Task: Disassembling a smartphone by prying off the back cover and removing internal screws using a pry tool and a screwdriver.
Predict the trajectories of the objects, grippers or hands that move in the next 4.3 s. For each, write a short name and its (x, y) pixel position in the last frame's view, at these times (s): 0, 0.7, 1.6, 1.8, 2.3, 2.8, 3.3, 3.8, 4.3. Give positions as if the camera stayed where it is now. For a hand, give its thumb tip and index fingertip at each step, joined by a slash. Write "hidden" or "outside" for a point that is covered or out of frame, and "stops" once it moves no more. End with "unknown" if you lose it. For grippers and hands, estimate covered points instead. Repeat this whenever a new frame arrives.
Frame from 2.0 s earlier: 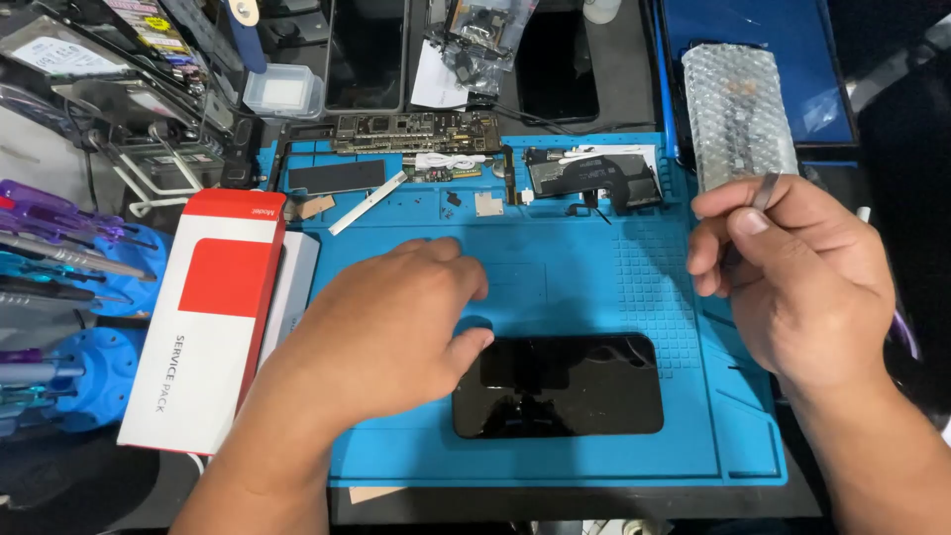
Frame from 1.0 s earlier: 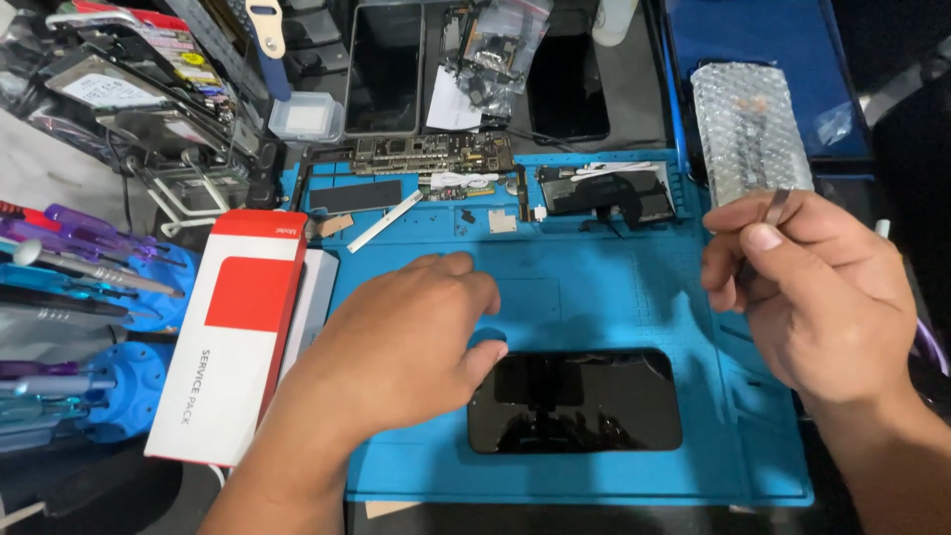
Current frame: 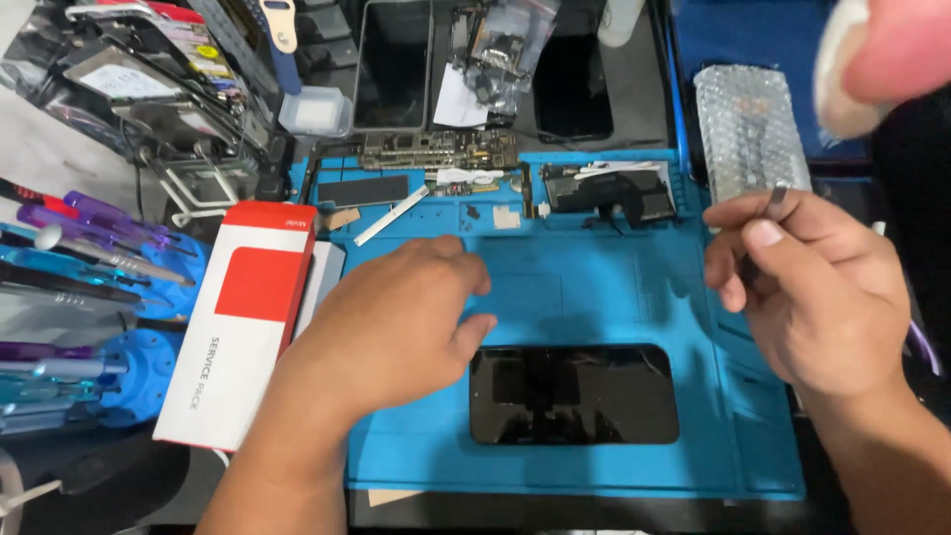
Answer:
black smartphone body: (574, 394) (574, 394) (587, 391) (588, 392) (611, 392) (634, 383) (641, 394) (639, 430) (607, 423)
flat metal pry tool: (768, 217) (761, 230) (821, 410) (819, 413) (811, 412) (849, 437) (869, 444) (823, 445) (835, 516)
left hand: (486, 321)/(476, 298) (491, 330)/(483, 302) (551, 464)/(546, 368) (552, 459)/(552, 367) (592, 451)/(581, 365) (607, 436)/(649, 306) (608, 420)/(648, 345) (578, 436)/(633, 385) (553, 428)/(573, 416)
right hand: (757, 226)/(716, 215) (740, 243)/(698, 238) (775, 404)/(763, 386) (780, 408)/(767, 390) (778, 403)/(775, 383) (824, 432)/(821, 414) (819, 428)/(808, 417) (799, 450)/(794, 427) (777, 506)/(789, 485)

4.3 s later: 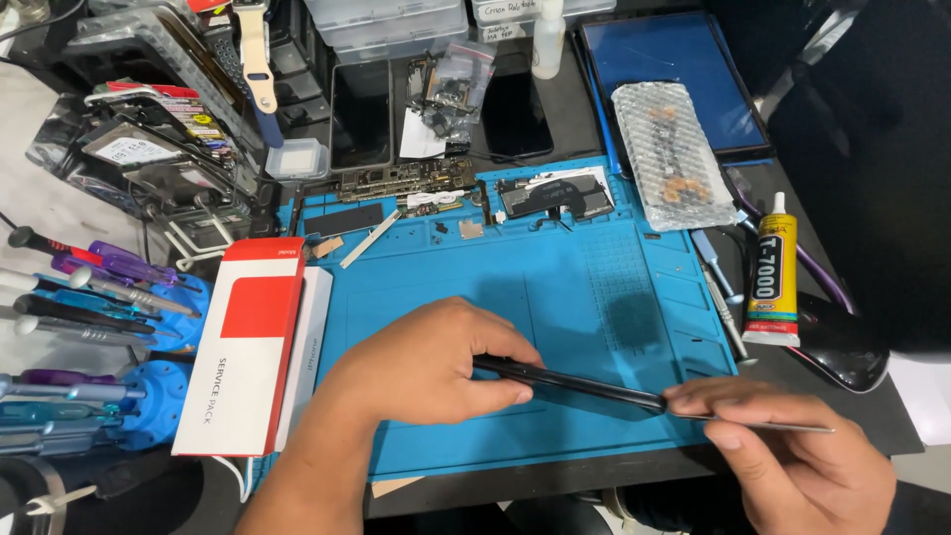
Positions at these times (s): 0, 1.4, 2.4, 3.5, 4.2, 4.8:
black smartphone body: (568, 383) (565, 388) (551, 342) (538, 328) (532, 333) (560, 316)
flat metal pry tool: (755, 424) (742, 451) (654, 327) (663, 358) (697, 328) (647, 364)
left hand: (521, 392)/(540, 383) (491, 393)/(517, 381) (532, 345)/(531, 324) (544, 352)/(547, 318) (587, 360)/(527, 274) (594, 351)/(542, 247)
right hand: (711, 427)/(717, 406) (696, 445)/(682, 435) (609, 339)/(631, 329) (604, 352)/(603, 350) (654, 341)/(664, 320) (683, 383)/(675, 372)

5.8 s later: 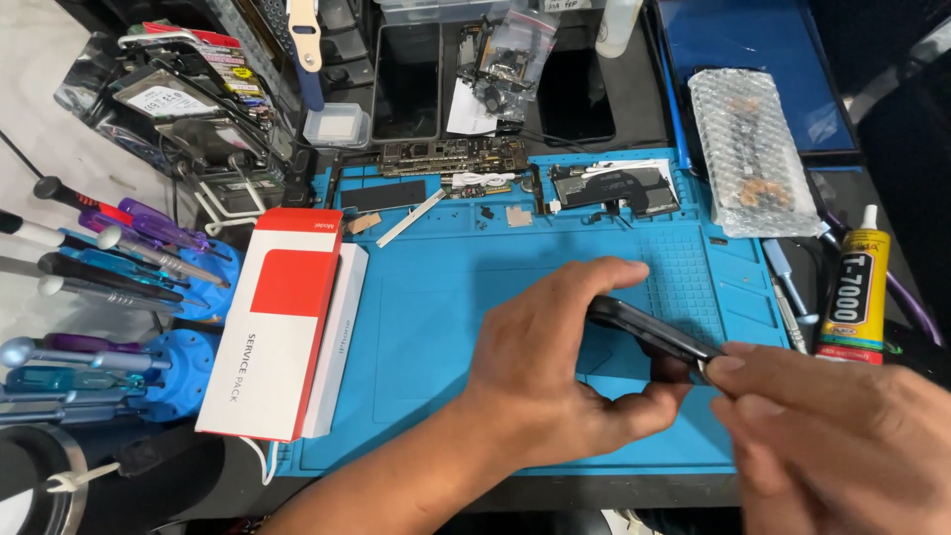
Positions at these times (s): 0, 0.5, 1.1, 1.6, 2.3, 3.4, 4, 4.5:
black smartphone body: (642, 336) (598, 292) (581, 321) (592, 296) (608, 391) (590, 394) stops
black phone back cover: hidden hidden (599, 310) (592, 296) (607, 392) (594, 310) (582, 282) (580, 277)
flat metal pry tool: (713, 372) (835, 334) (673, 362) (677, 379) (702, 401) (702, 373) (650, 354) (705, 283)
small black phone component: hidden hidden hidden hidden hidden (611, 336) (608, 340) (668, 277)
left hand: (663, 383)/(634, 267) (651, 340)/(583, 188) (576, 304)/(569, 216) (569, 256)/(577, 232) (606, 432)/(604, 345) (541, 343)/(583, 310) (529, 316)/(566, 309) (530, 305)/(547, 312)
right hand: (739, 417)/(747, 413) (817, 344)/(831, 310) (638, 429)/(615, 350) (612, 448)/(655, 341) (672, 448)/(651, 336) (668, 384)/(668, 339) (633, 358)/(623, 341) (708, 293)/(692, 283)

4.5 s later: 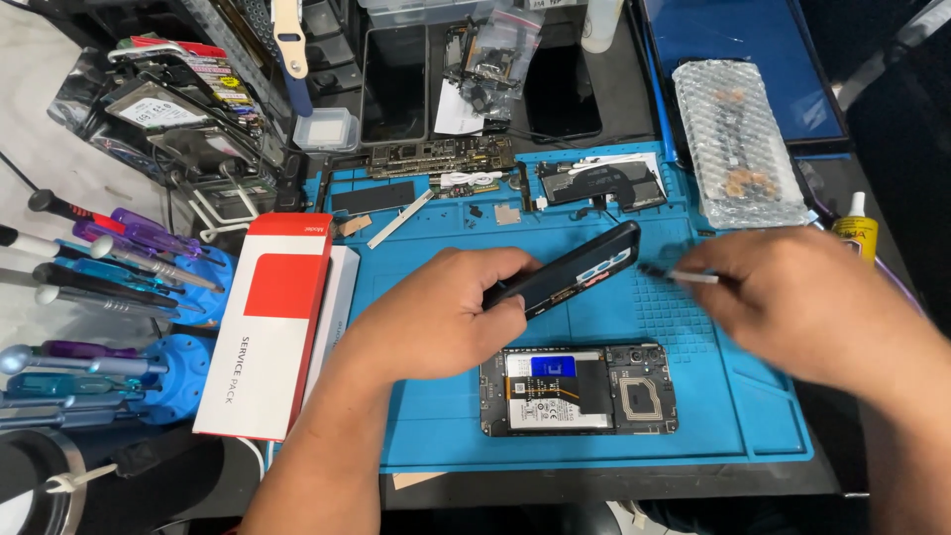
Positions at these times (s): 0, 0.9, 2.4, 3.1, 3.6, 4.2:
black phone back cover: (565, 275) (554, 269) (546, 276) (564, 271) (584, 206) (573, 271)
flat metal pry tool: (694, 276) (625, 273) (606, 290) (693, 206) (717, 189) (666, 251)
left hand: (516, 304)/(534, 310) (508, 249)/(529, 234) (509, 253)/(529, 240) (512, 248)/(532, 235) (526, 240)/(498, 157) (524, 332)/(527, 278)
right hand: (697, 287)/(682, 278) (648, 274)/(618, 268) (625, 283)/(602, 274) (657, 237)/(656, 200) (678, 216)/(690, 224) (652, 268)/(654, 290)

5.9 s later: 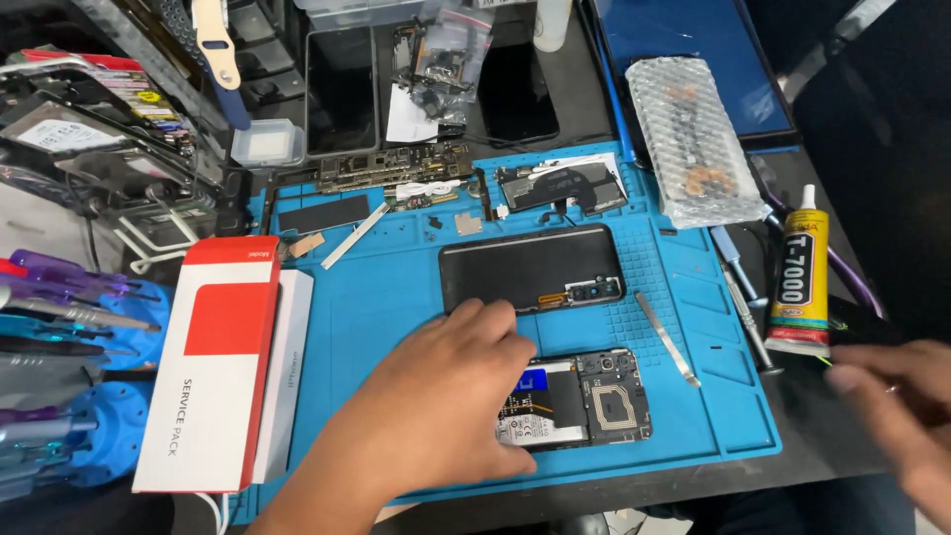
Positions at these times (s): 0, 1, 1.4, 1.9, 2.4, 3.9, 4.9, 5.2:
black smartphone body: (562, 401) (543, 412) (535, 436) stops
precision screwdriver with white cap: hidden (780, 351) (588, 311) (588, 322) (584, 345) (572, 343) (665, 302) (650, 328)
left hand: (520, 472)/(499, 393) (535, 412)/(525, 354) (587, 355)/(601, 334) (575, 359)/(569, 350) (571, 367)/(575, 362) (590, 365)/(597, 270) (570, 362)/(561, 365) (575, 360)/(552, 359)
right hand: (835, 372)/(830, 353) (794, 370)/(793, 344) (590, 330)/(608, 300) (588, 339)/(599, 316) (576, 368)/(593, 342) (589, 359)/(578, 333) (671, 295)/(698, 269) (650, 317)/(669, 299)

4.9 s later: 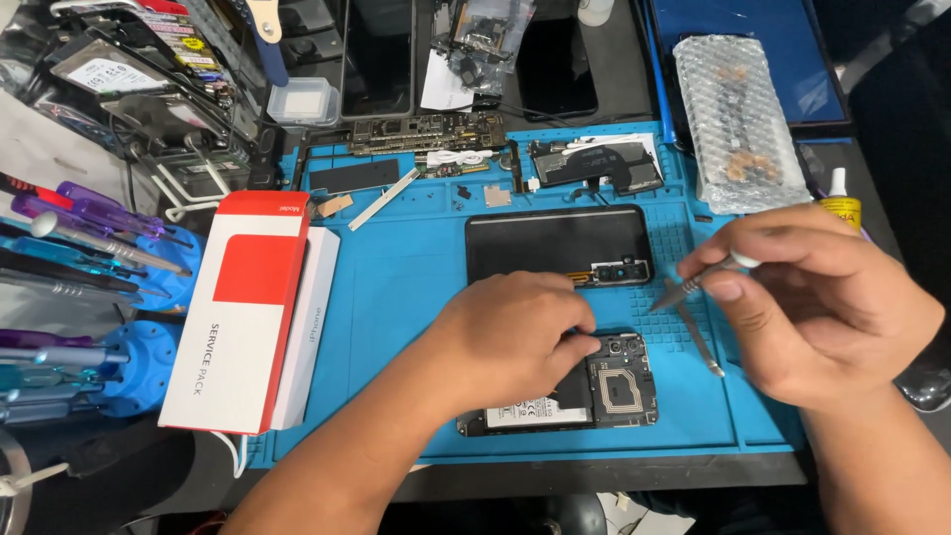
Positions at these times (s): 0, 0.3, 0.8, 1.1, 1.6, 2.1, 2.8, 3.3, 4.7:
precision screwdriver with white cap: (698, 281) (680, 307) (664, 321) (663, 329) (674, 325) (676, 316) (667, 314) (676, 313) (674, 322)
left hand: (590, 341)/(579, 345) (595, 340)/(570, 338) (516, 243)/(502, 256) (505, 233)/(508, 245) (674, 346)/(667, 345) (677, 331)/(667, 346) (674, 339)/(691, 233) (640, 325)/(666, 243) (519, 216)/(484, 252)
right hand: (705, 274)/(737, 249) (680, 296)/(702, 278) (668, 317)/(696, 294) (665, 330)/(694, 314) (694, 317)/(693, 301) (680, 319)/(687, 295) (672, 320)/(693, 289) (690, 318)/(691, 277) (665, 328)/(681, 290)

